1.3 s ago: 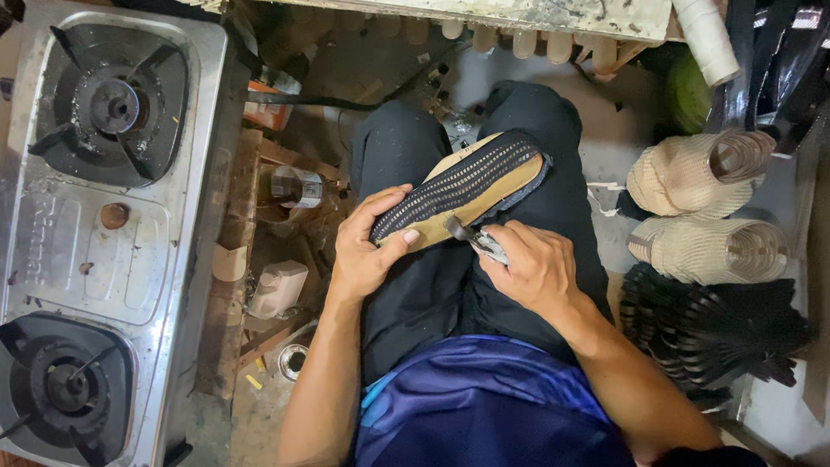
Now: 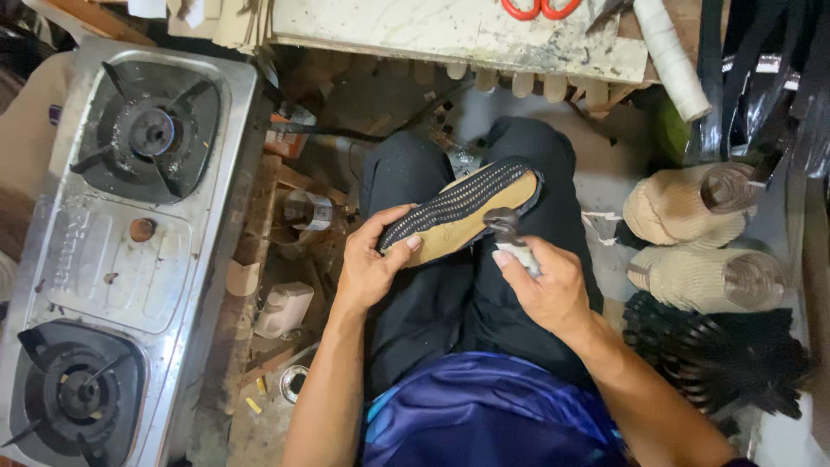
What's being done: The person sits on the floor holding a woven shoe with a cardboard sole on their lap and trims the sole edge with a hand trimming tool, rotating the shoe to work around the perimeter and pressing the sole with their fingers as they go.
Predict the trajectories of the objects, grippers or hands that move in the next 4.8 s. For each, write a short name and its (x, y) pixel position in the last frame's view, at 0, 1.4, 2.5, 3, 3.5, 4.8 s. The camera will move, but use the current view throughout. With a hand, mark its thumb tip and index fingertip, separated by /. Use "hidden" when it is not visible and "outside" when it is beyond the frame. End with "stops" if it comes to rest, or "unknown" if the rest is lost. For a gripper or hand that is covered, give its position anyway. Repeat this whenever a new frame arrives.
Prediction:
black woven shoe with tan sole: (462, 213) (457, 208) (474, 214) (444, 208) (458, 249) (458, 199)
metal pincers with white-wrapped handles: (512, 245) (494, 253) (493, 287) (484, 289) (490, 319) outside
left hand: (416, 241)/(411, 210) (401, 265)/(390, 227) (515, 204)/(533, 145) (399, 226)/(377, 205) (448, 287)/(429, 264) (429, 239)/(427, 203)
right hand: (500, 256)/(510, 250) (482, 267)/(486, 267) (489, 297)/(508, 302) (482, 294)/(470, 302) (496, 334)/(475, 319) outside

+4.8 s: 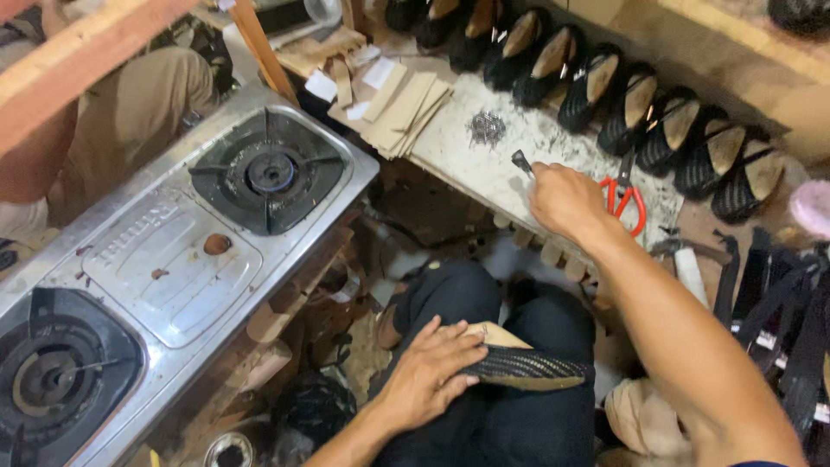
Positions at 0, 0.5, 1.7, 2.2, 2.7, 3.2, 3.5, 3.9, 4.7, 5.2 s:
black woven shoe with tan sole: (508, 361) (519, 347) (523, 378) (532, 377) (529, 378) (536, 379) (531, 370) (532, 370) (523, 362) (531, 374)
metal pincers with white-wrapped handles: (532, 175) (552, 393) (499, 428) (497, 433) (523, 432) (516, 423) (541, 432) (535, 417) (527, 397) (496, 428)
left hand: (470, 385)/(481, 353) (481, 380)/(492, 346) (468, 406)/(489, 378) (489, 397)/(511, 366) (485, 401)/(510, 372) (505, 401)/(525, 367) (512, 389)/(536, 359) (502, 382)/(529, 345) (454, 373)/(472, 346) (464, 397)/(480, 386)
right hand: (529, 185)/(534, 177) (549, 390)/(537, 382) (497, 452)/(507, 419) (491, 446)/(493, 424) (521, 452)/(527, 417) (521, 454)/(532, 428) (539, 452)/(546, 427) (529, 427)/(540, 428) (520, 409)/(520, 411) (493, 439)/(490, 426)

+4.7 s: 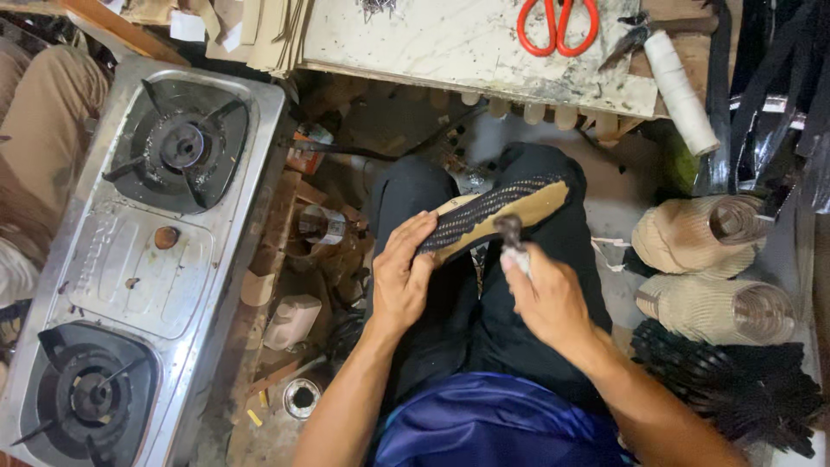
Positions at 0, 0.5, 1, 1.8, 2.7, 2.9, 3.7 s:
black woven shoe with tan sole: (490, 215) (500, 224) (499, 221) (511, 309) (511, 322) (509, 322) (514, 311)
metal pincers with white-wrapped handles: (514, 249) (483, 288) (489, 277) (544, 310) (548, 312) (545, 306) (545, 298)
left hand: (425, 253)/(432, 220) (441, 271)/(449, 255) (434, 259)/(438, 249) (504, 278)/(512, 225) (509, 265)/(513, 258) (504, 261)/(511, 258) (515, 300)/(518, 226)
right hand: (508, 262)/(512, 264) (481, 299)/(479, 288) (481, 283)/(491, 281) (543, 325)/(530, 308) (556, 334)/(549, 316) (543, 327)/(544, 313) (544, 320)/(545, 316)

